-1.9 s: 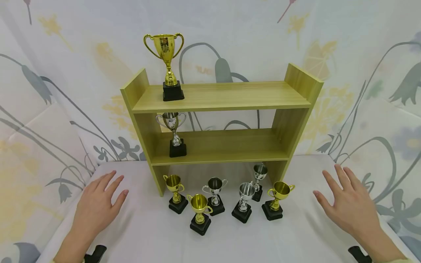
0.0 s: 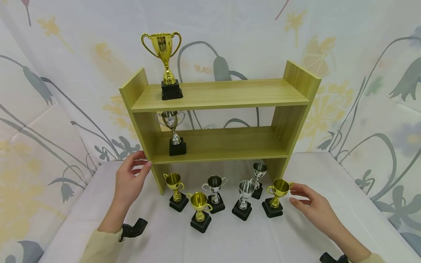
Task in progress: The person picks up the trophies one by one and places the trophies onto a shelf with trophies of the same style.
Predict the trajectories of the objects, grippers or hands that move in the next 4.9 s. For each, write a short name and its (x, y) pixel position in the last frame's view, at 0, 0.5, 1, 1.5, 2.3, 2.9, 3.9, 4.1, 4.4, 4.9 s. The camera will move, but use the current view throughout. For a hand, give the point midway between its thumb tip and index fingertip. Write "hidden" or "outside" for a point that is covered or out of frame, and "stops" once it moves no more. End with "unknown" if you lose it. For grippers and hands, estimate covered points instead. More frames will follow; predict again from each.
gold trophy with black base: (276, 198) (276, 198) (277, 198) (275, 197) (275, 197) (281, 192) (289, 180) (288, 179) (288, 177) (289, 171)
left hand: (151, 157) (154, 154) stops
right hand: (290, 191) (280, 195) (276, 195) (272, 195) (271, 196) (278, 193) (286, 182) (286, 181) (285, 179) (285, 174)

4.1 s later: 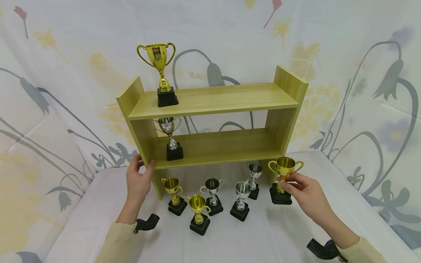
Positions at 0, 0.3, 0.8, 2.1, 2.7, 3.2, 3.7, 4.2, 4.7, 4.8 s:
gold trophy with black base: (283, 178) (282, 176) (283, 171) (277, 171) (272, 171) (266, 171) (263, 170) (259, 167) (254, 164) (253, 163)
right hand: (280, 180) (279, 179) (280, 173) (275, 173) (269, 172) (263, 173) (261, 171) (256, 169) (252, 167) (251, 167)

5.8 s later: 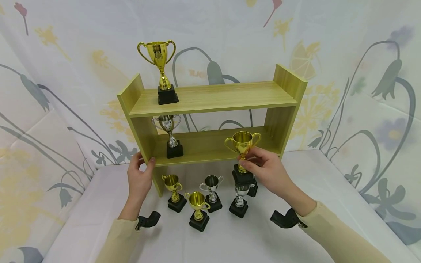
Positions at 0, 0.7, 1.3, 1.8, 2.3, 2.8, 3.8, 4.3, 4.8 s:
gold trophy with black base: (243, 156) (234, 150) (230, 146) (228, 139) (226, 129) (222, 119) (218, 78) (211, 73) (205, 74)
right hand: (242, 160) (233, 154) (229, 150) (227, 143) (226, 134) (221, 123) (215, 86) (209, 79) (204, 74)

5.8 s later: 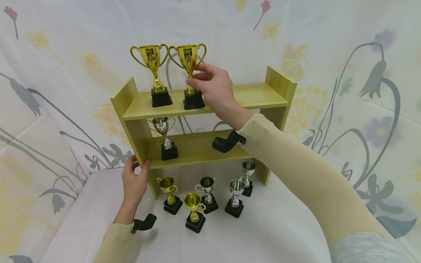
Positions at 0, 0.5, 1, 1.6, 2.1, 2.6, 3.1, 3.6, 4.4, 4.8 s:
right hand: (191, 73) (191, 71) (189, 73) (189, 74) (190, 75) (191, 76) (196, 77) (201, 79) (208, 86) (209, 95)

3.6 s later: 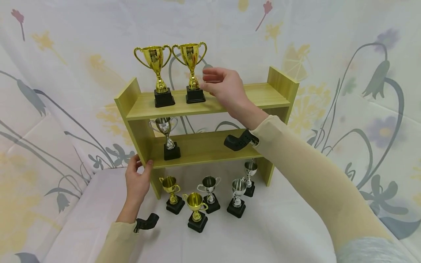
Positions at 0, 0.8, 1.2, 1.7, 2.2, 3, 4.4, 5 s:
right hand: (204, 79) (210, 87) (212, 95) (213, 110) (212, 127) (208, 161) (204, 196) (200, 200)

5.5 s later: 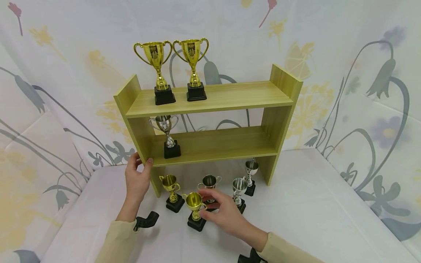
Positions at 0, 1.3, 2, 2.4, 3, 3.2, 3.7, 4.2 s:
right hand: (200, 201) (197, 208) stops

